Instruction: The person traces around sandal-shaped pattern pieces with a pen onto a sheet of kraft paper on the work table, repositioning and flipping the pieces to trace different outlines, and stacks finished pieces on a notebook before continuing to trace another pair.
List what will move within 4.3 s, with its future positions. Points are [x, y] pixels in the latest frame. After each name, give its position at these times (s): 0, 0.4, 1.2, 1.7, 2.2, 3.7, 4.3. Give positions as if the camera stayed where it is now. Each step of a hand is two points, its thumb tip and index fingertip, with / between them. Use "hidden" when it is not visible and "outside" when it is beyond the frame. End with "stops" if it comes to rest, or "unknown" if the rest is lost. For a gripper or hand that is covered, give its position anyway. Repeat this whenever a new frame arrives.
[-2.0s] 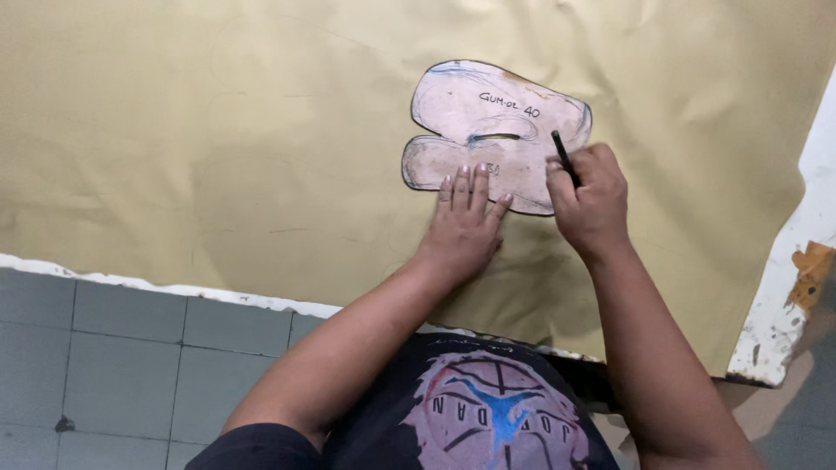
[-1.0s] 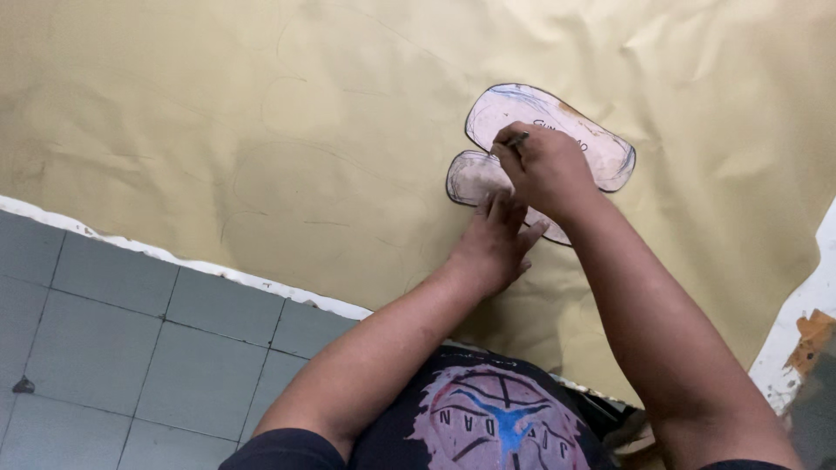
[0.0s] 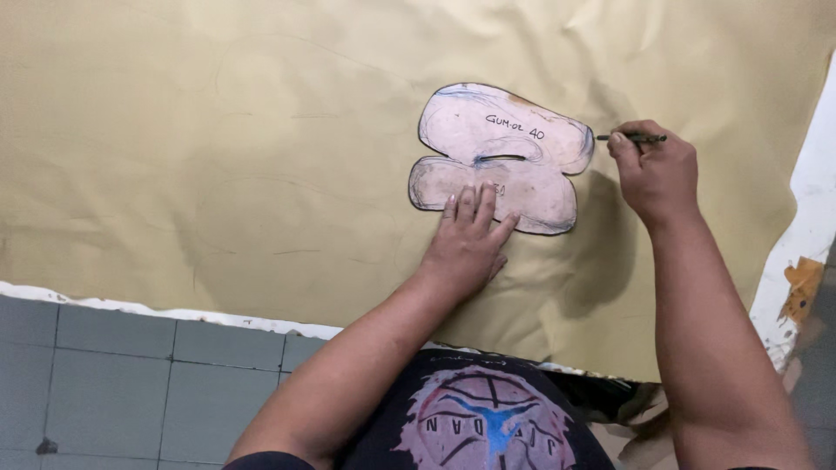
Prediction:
dark pen: [632, 137] [603, 177] [449, 210] [557, 170] [561, 151] [756, 252] [751, 252]
sandal pattern marked GUM-02 40: [503, 159] [503, 159] [503, 159] [503, 159] [503, 159] [663, 198] [676, 201]
left hand: [502, 262]/[514, 211] [502, 259]/[514, 213] [506, 136]/[499, 177] [477, 213]/[494, 190] [476, 218]/[497, 187] [590, 248]/[582, 215] [584, 246]/[584, 221]
right hand: [614, 138]/[615, 133] [585, 179]/[586, 174] [438, 217]/[435, 205] [541, 166]/[539, 166] [541, 146]/[546, 146] [725, 259]/[739, 245] [722, 258]/[729, 240]

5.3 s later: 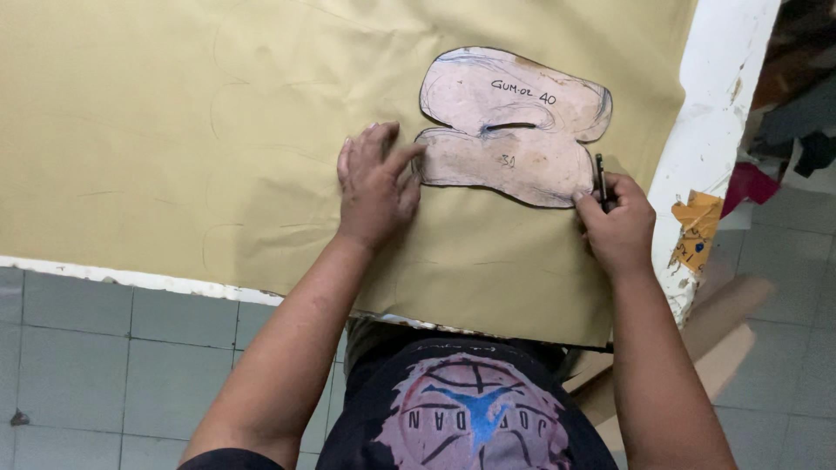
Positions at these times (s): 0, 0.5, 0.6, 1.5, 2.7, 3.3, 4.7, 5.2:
dark pen: [601, 181] [519, 127] [460, 135] [444, 81] [656, 83] [643, 162] [559, 118] [542, 116]
left hand: [413, 181]/[415, 152] [518, 234]/[509, 177] [517, 235]/[504, 177] [516, 233]/[527, 180] [534, 209]/[549, 163] [538, 187]/[544, 169] [510, 202]/[509, 181] [508, 206]/[505, 191]
right hand: [578, 194]/[588, 185] [499, 142]/[499, 132] [439, 153]/[441, 143] [431, 100]/[440, 97] [633, 88]/[633, 84] [622, 161]/[620, 158] [549, 117]/[544, 116] [525, 120]/[526, 117]

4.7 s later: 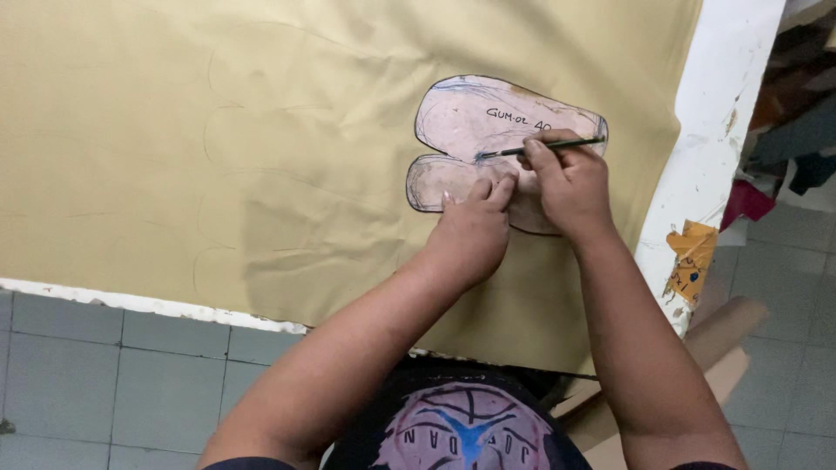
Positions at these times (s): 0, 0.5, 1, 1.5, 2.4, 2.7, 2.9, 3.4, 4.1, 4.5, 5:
dark pen: [545, 148] [528, 146] [516, 151] [623, 216] [562, 200] [554, 212] [562, 199] [547, 155] [326, 166] [351, 88] [199, 109]
sandal pattern marked GUM-02 40: [507, 153] [507, 153] [507, 153] [508, 155] [261, 195] [262, 195] [243, 197] [198, 181] [45, 256] [46, 256] outside
left hand: [496, 229]/[496, 208] [494, 233]/[491, 218] [491, 235]/[490, 216] [422, 182]/[399, 157] [187, 252]/[179, 241] [187, 251]/[180, 243] [164, 254]/[164, 249] [142, 259]/[147, 258] [20, 344]/[29, 338] [18, 338]/[34, 323] outside
right hand: [535, 147]/[530, 145] [511, 149]/[512, 145] [501, 157]/[504, 151] [601, 235]/[592, 216] [544, 195]/[538, 178] [538, 202]/[529, 195] [543, 185]/[533, 177] [533, 141]/[519, 141] [309, 161]/[309, 148] [336, 81]/[343, 64] [180, 107]/[180, 89]

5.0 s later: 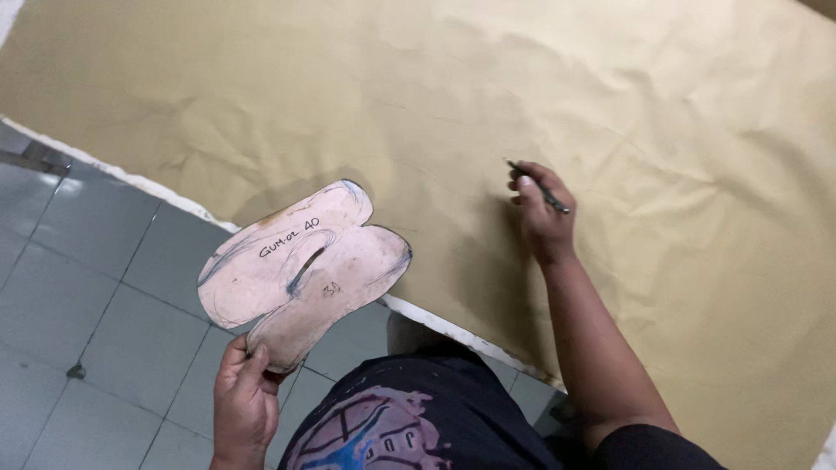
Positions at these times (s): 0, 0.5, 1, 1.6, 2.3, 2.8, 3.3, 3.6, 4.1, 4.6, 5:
dark pen: [538, 187] [469, 185] [491, 140] [327, 101] [349, 75] [177, 39] outside outside [158, 25] outside outside
sandal pattern marked GUM-02 40: [306, 272] [226, 232] [175, 127] [115, 95] [71, 28] [54, 12] [42, 1] [56, 15] [64, 30] outside outside
left hand: [258, 347]/[264, 331] [194, 317]/[199, 298] [135, 207]/[139, 192] [97, 174]/[98, 165] [30, 90]/[39, 83] [15, 76]/[25, 75] [2, 66]/[20, 66] [11, 79]/[27, 80] [51, 117]/[66, 115] [36, 98]/[61, 100] [56, 130]/[75, 128]
right hand: [528, 182]/[524, 166] [463, 176]/[456, 170] [483, 131]/[485, 122] [319, 95]/[322, 80] [341, 64]/[347, 58] [169, 34]/[176, 19] outside outside [140, 21]/[149, 37] outside outside

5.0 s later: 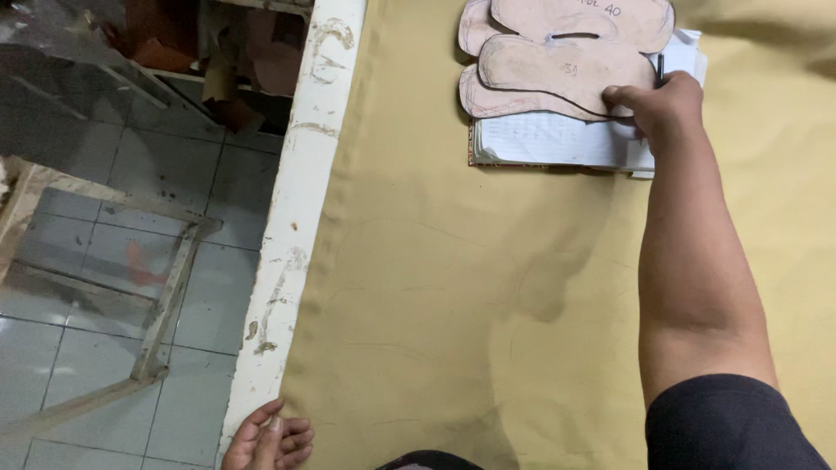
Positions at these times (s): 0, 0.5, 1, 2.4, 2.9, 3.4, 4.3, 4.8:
dark pen: [660, 73] [728, 159] [572, 160] hidden hidden hidden hidden outside
sandal pattern marked GUM-02 40: [575, 43] [721, 81] [688, 96] hidden hidden hidden outside outside
plain pink sandal pattern: [529, 89] [643, 81] [617, 71] hidden hidden hidden outside outside
left hand: [275, 422]/[280, 405] [268, 427]/[272, 413] [266, 432]/[270, 417] outside outside outside outside outside
right hand: [608, 90]/[642, 84] [699, 138]/[704, 151] [567, 161]/[571, 151] unknown

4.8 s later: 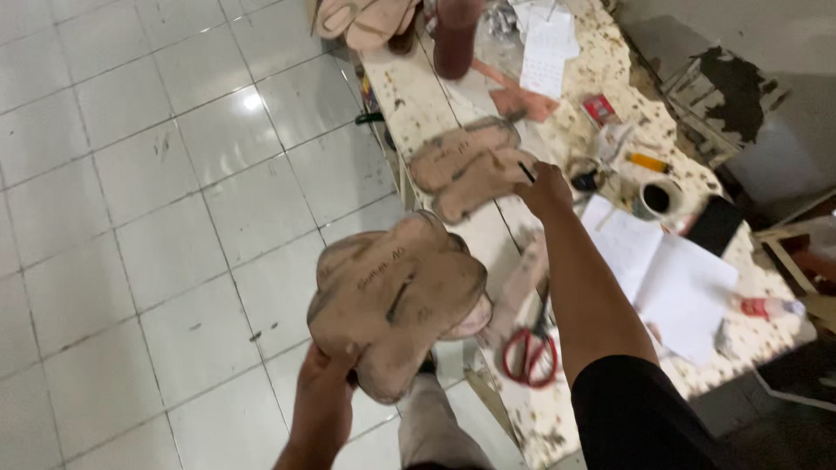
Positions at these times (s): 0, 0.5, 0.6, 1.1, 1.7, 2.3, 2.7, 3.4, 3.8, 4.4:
dark pen: [528, 174] [546, 172] [560, 185] [711, 389] outside hidden outside outside outside hidden
sandal pattern marked GUM-02 40: [397, 300] [422, 313] [429, 317] [501, 253] [501, 253] hidden hidden hidden hidden hidden
plain pink sandal pattern: [464, 317] [481, 347] [490, 361] hidden hidden hidden hidden hidden hidden hidden
sandal pattern marked GUM 37: [473, 167] [482, 178] [491, 180] [569, 313] outside outside outside stops
left hand: [349, 343]/[351, 325] [362, 344]/[373, 326] [368, 332]/[377, 317] [447, 302]/[443, 296] outside outside outside outside outside outside
right hand: [495, 178]/[526, 150] [516, 183]/[538, 187] [534, 190]/[548, 207] [675, 372]/[660, 385] outside outside outside outside outside outside

